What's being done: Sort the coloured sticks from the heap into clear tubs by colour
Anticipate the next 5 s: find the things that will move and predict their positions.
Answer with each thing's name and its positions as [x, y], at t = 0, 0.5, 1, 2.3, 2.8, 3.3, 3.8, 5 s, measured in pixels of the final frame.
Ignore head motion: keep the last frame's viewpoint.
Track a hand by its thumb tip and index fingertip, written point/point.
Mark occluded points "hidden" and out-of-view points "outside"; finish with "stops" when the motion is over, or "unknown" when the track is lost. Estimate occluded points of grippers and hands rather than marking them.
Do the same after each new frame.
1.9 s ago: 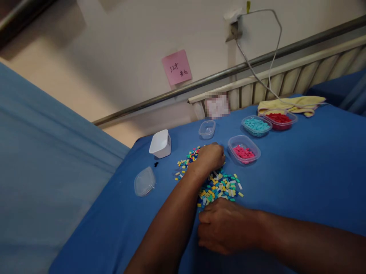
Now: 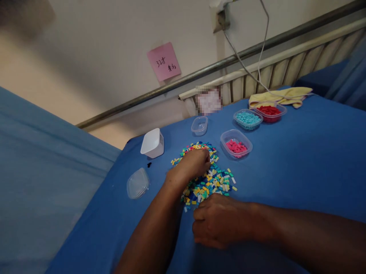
left hand: [206, 163]/[207, 165] [220, 136]/[223, 134] [204, 153]/[206, 154] [211, 150]/[212, 150] [211, 153]/[213, 154] [211, 155]/[212, 156] [225, 138]/[230, 139] [194, 161]/[198, 161]

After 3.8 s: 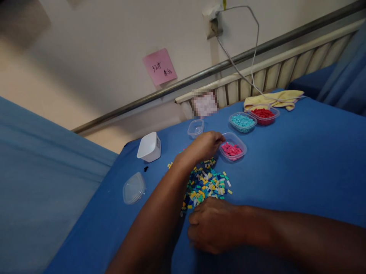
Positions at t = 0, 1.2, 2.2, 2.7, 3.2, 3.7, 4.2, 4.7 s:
heap of mixed coloured sticks: [204, 183] [204, 183] [204, 183] [204, 183] [204, 183] [204, 183] [201, 180] [198, 175]
left hand: [221, 142]/[226, 142] [190, 165]/[194, 165] [177, 169]/[181, 170] [177, 167]/[180, 168] [208, 153]/[210, 155] [197, 143]/[200, 138] [212, 168]/[207, 154] [223, 178]/[221, 161]
right hand: [195, 244]/[202, 240] [192, 250]/[203, 244] [194, 250]/[204, 243] [194, 249]/[204, 243] [192, 249]/[200, 241] [193, 248]/[200, 242] [192, 249]/[201, 242] [193, 252]/[202, 241]

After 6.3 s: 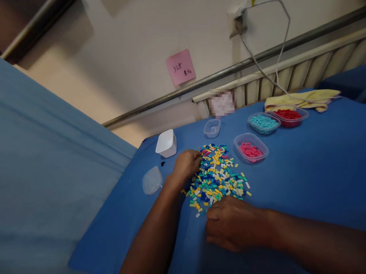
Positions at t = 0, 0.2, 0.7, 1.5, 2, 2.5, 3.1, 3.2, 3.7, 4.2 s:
small bunch of pink sticks: [225, 158] [225, 158] [225, 158] [225, 158] [225, 158] [225, 158] [225, 155] [225, 154] [231, 146] [239, 137]
left hand: [200, 158]/[202, 155] [199, 160]/[201, 160] [195, 159]/[198, 159] [198, 160]/[200, 162] [217, 150]/[213, 152] [225, 148]/[228, 150] [221, 156]/[226, 158] [221, 155]/[227, 156] [225, 156]/[227, 156] [239, 140]/[239, 134]

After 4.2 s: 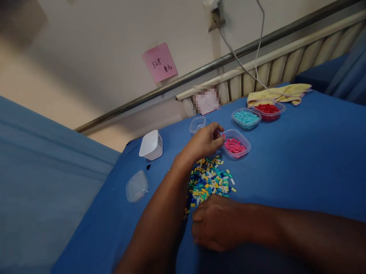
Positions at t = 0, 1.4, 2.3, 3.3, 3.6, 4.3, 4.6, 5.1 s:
small bunch of pink sticks: hidden hidden hidden [193, 152] [194, 153] [192, 153] [191, 155] [202, 142]
left hand: [222, 140]/[223, 133] [205, 153]/[208, 152] [209, 151]/[211, 152] [186, 149]/[190, 147] [189, 154]/[194, 152] [187, 157]/[191, 155] [188, 157]/[191, 156] [205, 143]/[202, 141]

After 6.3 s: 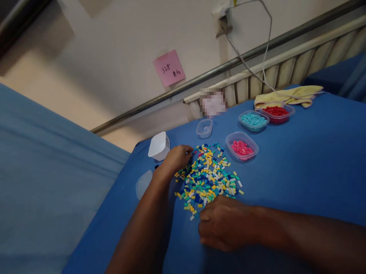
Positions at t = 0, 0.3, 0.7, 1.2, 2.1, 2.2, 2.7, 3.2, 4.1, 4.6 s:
small bunch of pink sticks: [201, 153] [201, 153] [199, 153] [208, 149] [228, 138] hidden hidden hidden hidden hidden
left hand: [189, 156]/[193, 153] [195, 158]/[198, 158] [198, 158]/[202, 157] [196, 159]/[199, 159] [227, 138]/[226, 132] [223, 134]/[224, 130] [191, 152]/[195, 152] [195, 149]/[195, 147] [204, 175]/[203, 161] [203, 183]/[194, 168]

